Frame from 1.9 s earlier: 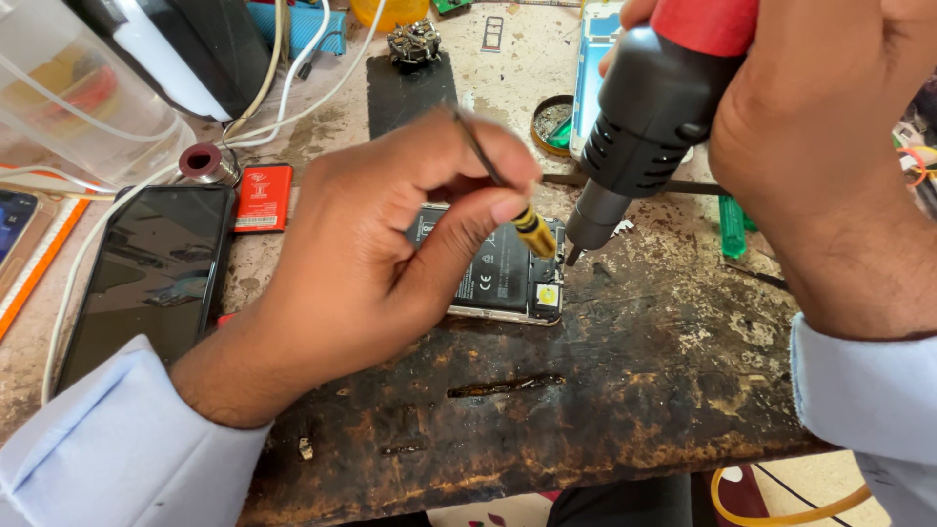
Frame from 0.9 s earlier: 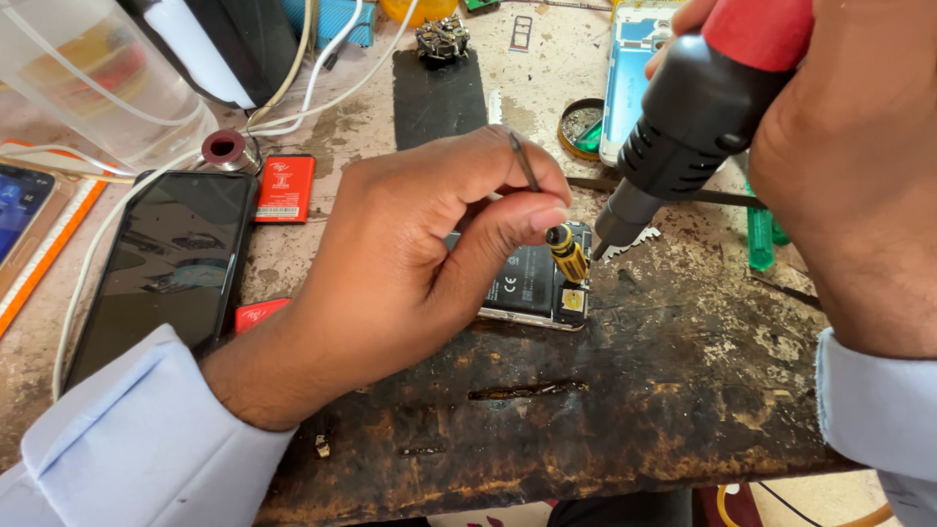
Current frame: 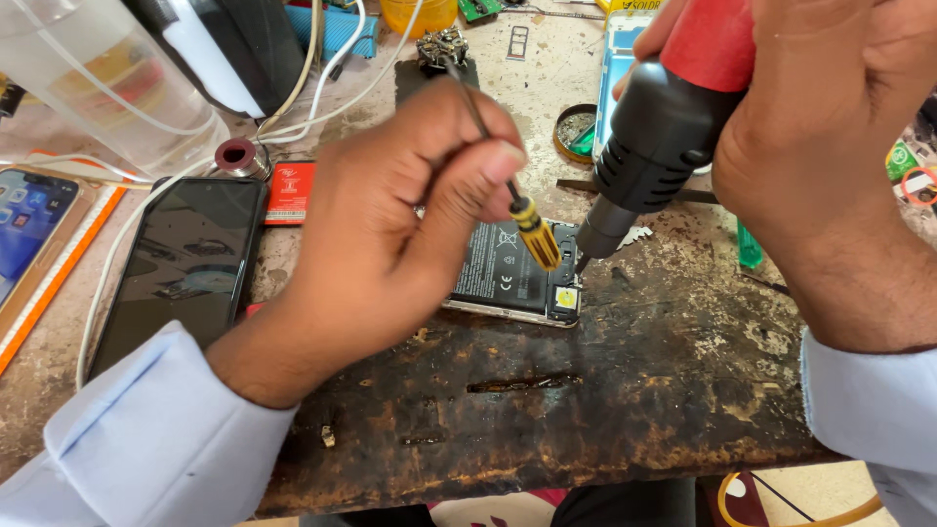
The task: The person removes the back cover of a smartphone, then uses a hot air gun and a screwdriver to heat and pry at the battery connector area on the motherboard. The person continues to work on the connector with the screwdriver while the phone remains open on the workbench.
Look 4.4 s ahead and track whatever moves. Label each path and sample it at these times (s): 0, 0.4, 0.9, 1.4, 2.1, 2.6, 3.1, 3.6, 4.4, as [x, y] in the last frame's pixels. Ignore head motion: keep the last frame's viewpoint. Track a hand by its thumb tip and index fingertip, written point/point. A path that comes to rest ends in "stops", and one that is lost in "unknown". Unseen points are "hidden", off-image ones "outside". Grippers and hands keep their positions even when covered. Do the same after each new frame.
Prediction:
yellow-handled screwdriver: [518, 203] [534, 218] [553, 236] [578, 263] [588, 268] [577, 247] [555, 215] [567, 229] [576, 237]
left hand: [511, 149]/[509, 159] [534, 173]/[524, 183] [562, 215]/[549, 208] [593, 247]/[590, 227] [593, 250]/[605, 227] [598, 215]/[583, 213] [560, 174]/[549, 184] [579, 203]/[566, 201] [593, 211]/[586, 203]

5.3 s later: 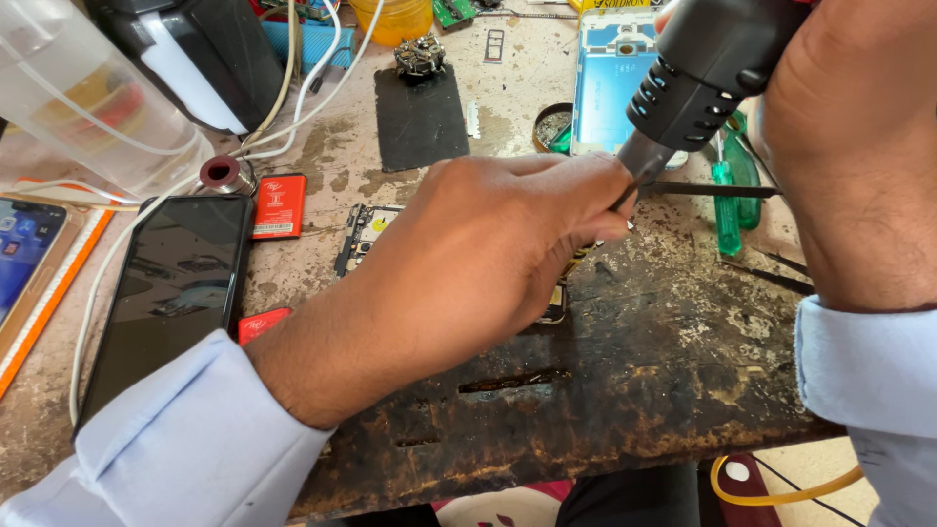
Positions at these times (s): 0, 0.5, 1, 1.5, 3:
yellow-handled screwdriver: [583, 250] [554, 211] [562, 236] [555, 228] [587, 249]
left hand: [565, 225]/[590, 203] [569, 171]/[553, 182] [574, 198]/[565, 212] [562, 197]/[552, 202] [594, 232]/[589, 214]

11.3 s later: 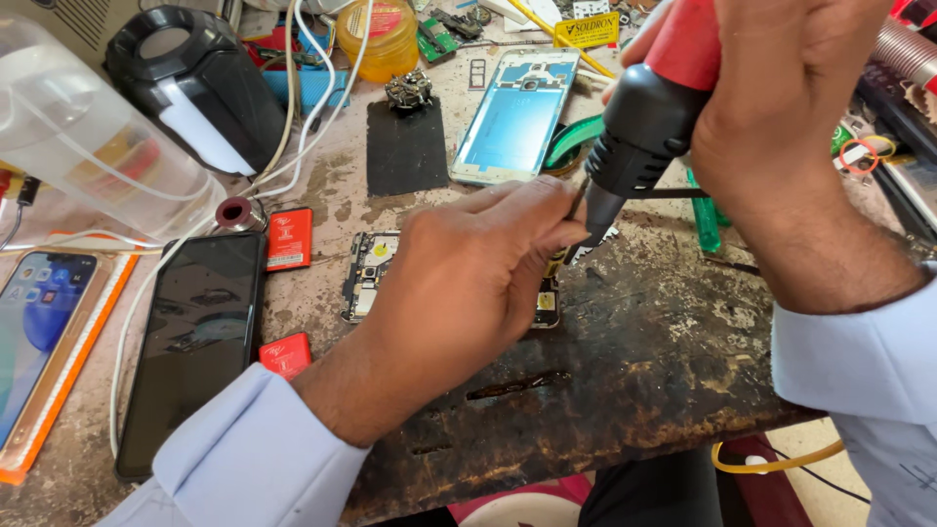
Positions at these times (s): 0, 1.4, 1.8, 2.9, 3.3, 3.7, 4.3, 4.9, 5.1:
yellow-handled screwdriver: [558, 255] [559, 246] [543, 240] [543, 236] [502, 195] [520, 220] [494, 186] [494, 193] [498, 199]
red and black hot air gun: [649, 120] [650, 107] [648, 115] [645, 118] [626, 136] [625, 138] [628, 134] [622, 140] [620, 132]
left hand: [561, 228]/[566, 213] [557, 221]/[553, 216] [548, 211]/[539, 213] [549, 209]/[539, 213] [498, 149]/[491, 170] [517, 186]/[513, 189] [474, 137]/[475, 156] [484, 145]/[477, 166] [489, 158]/[482, 178]
right hand: [749, 8]/[693, 41] [758, 6]/[696, 44] outside/[691, 36] [746, 3]/[692, 56] [726, 19]/[678, 70] [722, 13]/[678, 68] [720, 6]/[681, 63] [711, 7]/[679, 67] [715, 0]/[680, 66]

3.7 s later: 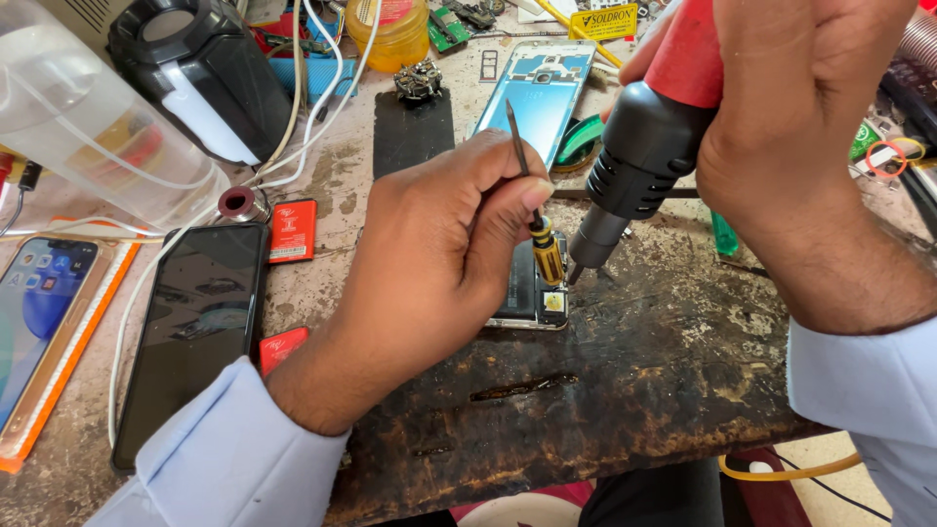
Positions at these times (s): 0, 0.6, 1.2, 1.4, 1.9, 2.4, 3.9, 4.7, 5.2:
yellow-handled screwdriver: [537, 222] [511, 187] [511, 194] [514, 200] [526, 207] [529, 203] [558, 199] [541, 193] [543, 197]
red and black hot air gun: [649, 138] [652, 134] [646, 139] [644, 131] [654, 122] [660, 119] [675, 91] [652, 111] [653, 113]
left hand: [535, 187]/[530, 190] [492, 135]/[492, 155] [501, 144]/[493, 166] [506, 157]/[498, 178] [518, 171]/[518, 176] [524, 167]/[519, 175] [565, 161]/[550, 181] [538, 151]/[533, 157] [540, 155]/[535, 164]
right hand: [762, 4]/[708, 63] outside/[712, 59] outside/[709, 63] outside/[711, 61] outside/[724, 50] outside/[750, 47] outside/[749, 30] outside/[719, 52] outside/[718, 51]

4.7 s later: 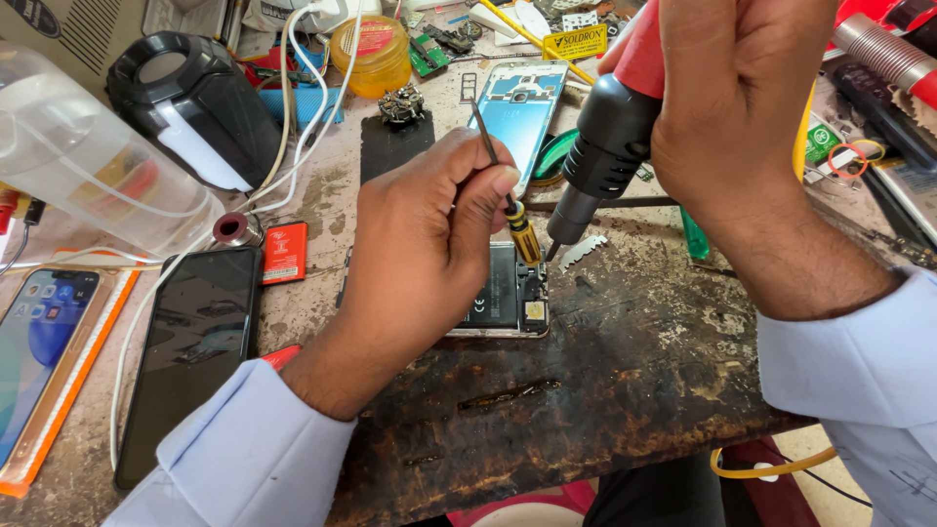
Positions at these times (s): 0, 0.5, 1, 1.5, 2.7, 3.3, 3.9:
yellow-handled screwdriver: [512, 208] [515, 211] [526, 222] [614, 224] [532, 230] [527, 234] [537, 236]
red and black hot air gun: [613, 129] [613, 131] [627, 115] [646, 98] [640, 106] [638, 108] [641, 116]
left hand: [508, 170]/[503, 175] [510, 174]/[506, 182] [522, 188]/[514, 193] [582, 254]/[597, 220] [530, 203]/[528, 204] [526, 204]/[525, 203] [540, 212]/[534, 211]
right hand: [699, 5]/[670, 73] [693, 11]/[669, 72] outside/[698, 57] [745, 2]/[697, 43] outside/[697, 54] [743, 4]/[699, 34] outside/[703, 31]

